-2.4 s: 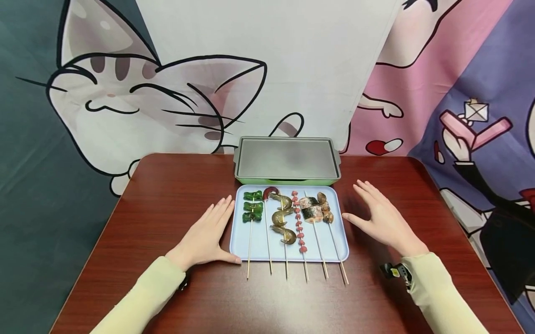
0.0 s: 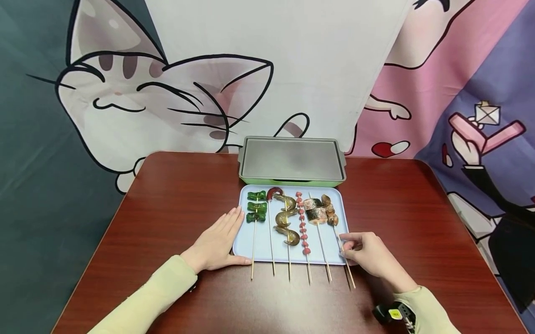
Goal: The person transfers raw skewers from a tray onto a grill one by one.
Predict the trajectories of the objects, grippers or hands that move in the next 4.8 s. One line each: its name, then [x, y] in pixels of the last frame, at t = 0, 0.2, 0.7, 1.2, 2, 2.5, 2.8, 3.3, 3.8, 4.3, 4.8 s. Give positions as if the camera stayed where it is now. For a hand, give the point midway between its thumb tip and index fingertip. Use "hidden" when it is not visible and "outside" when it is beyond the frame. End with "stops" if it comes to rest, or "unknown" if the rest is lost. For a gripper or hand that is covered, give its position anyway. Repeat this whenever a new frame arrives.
brown meat skewer: [333, 219] [334, 217] [340, 199] [342, 159] [333, 159] stops
right hand: [341, 247] [343, 246] [348, 231] [344, 187] [338, 179] [341, 176] [346, 171] [343, 194] [337, 225] [329, 240] [325, 247]

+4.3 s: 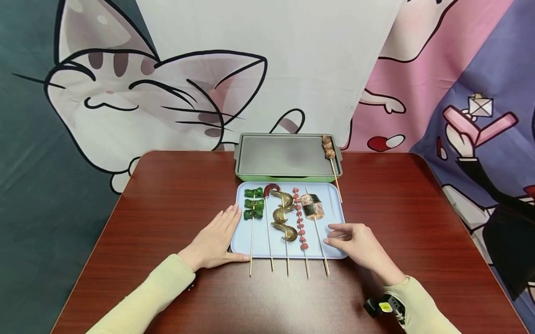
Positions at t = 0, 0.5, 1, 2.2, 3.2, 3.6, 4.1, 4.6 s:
fish skewer: [314, 212] [314, 212] [315, 212] [316, 209] [317, 180] [323, 154] [322, 150] [317, 153]
right hand: [326, 235] [322, 242] [321, 243] [326, 240] [329, 215] [332, 187] [327, 174] [320, 176]

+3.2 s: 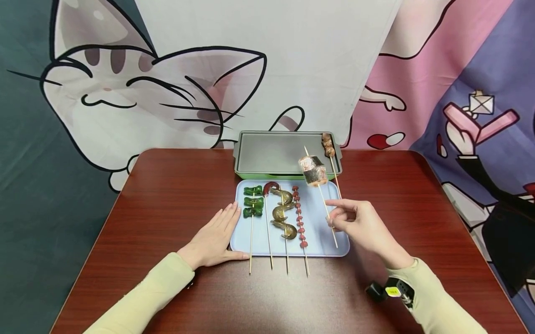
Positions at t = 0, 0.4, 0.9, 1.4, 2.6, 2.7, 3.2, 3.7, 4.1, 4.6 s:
fish skewer: [317, 178] [323, 152] [322, 148] [316, 151] stops
right hand: [329, 214] [332, 185] [326, 172] [320, 174] [323, 165] [323, 163] [330, 164] [329, 184] [326, 204] [317, 226]

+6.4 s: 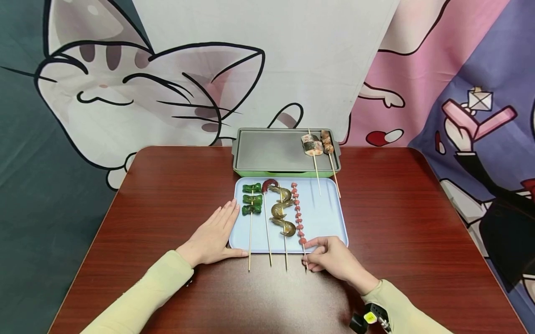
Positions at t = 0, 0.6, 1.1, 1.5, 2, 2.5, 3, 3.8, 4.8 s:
small red sausage skewer: [298, 216] [300, 216] [301, 214] [301, 213] [300, 201] [308, 172] [314, 152] [302, 153] [299, 155]
right hand: [302, 254] [306, 255] [310, 255] [310, 256] [311, 244] [318, 217] [321, 193] [307, 182] [305, 181]

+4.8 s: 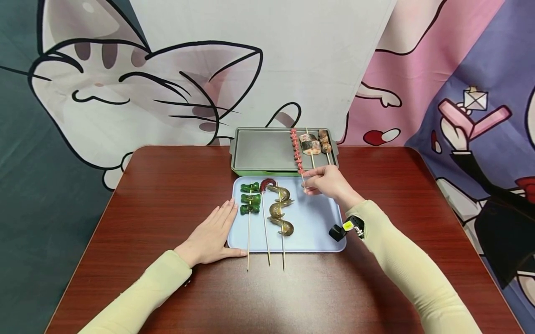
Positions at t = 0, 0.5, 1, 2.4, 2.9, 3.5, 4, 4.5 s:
right hand: [303, 181] [304, 181] [311, 182] [298, 237] [287, 253] [282, 254] [283, 250] [288, 250]

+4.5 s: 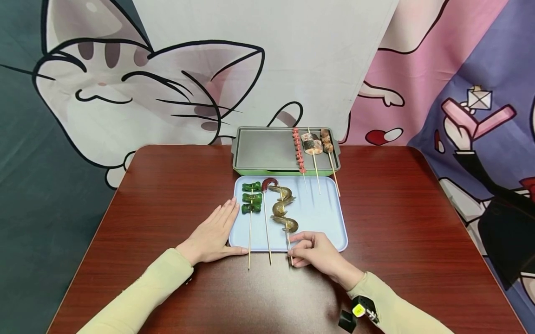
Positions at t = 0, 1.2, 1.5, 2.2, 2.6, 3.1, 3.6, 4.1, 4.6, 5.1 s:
shrimp skewer: [283, 211] [285, 209] [283, 205] [280, 196] [283, 166] [285, 145] [283, 149] stops
right hand: [289, 249] [293, 248] [293, 246] [292, 237] [293, 210] [289, 180] [285, 174] [285, 175] [285, 175] [286, 168]

